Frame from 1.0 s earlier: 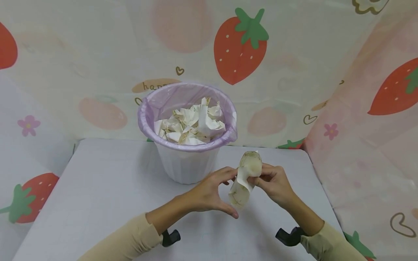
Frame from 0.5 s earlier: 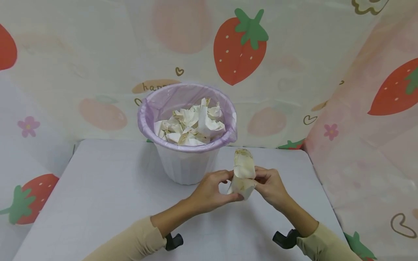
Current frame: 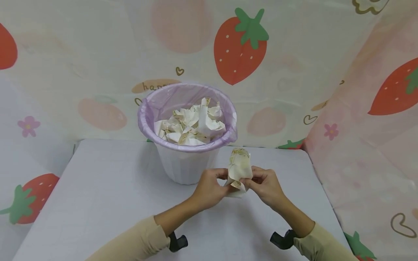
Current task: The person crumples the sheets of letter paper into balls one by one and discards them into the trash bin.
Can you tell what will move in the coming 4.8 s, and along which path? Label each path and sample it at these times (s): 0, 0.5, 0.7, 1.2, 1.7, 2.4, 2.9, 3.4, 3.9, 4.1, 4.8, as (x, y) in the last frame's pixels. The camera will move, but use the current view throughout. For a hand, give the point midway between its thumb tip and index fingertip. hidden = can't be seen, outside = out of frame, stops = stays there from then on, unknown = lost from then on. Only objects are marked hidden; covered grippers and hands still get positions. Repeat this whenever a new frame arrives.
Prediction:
cream patterned letter paper: (239, 173) (235, 168) (234, 170) (238, 175) (237, 180) (234, 183) (236, 181) (243, 178) (241, 178) stops
right hand: (235, 176) (241, 172) (235, 183) (232, 184) (232, 184) (232, 180) (232, 178) (238, 174) (235, 175) stops

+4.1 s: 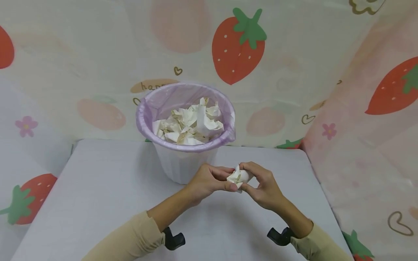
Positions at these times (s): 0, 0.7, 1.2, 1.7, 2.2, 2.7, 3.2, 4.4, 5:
cream patterned letter paper: (239, 178) (238, 180) (235, 177) (229, 174) (226, 175) (229, 181) (230, 182) (239, 172) (249, 132)
left hand: (233, 178) (232, 182) (230, 180) (227, 173) (224, 173) (223, 177) (225, 179) (222, 173) (191, 143)
right hand: (233, 175) (232, 176) (233, 173) (229, 175) (227, 174) (227, 179) (228, 182) (236, 173) (245, 136)

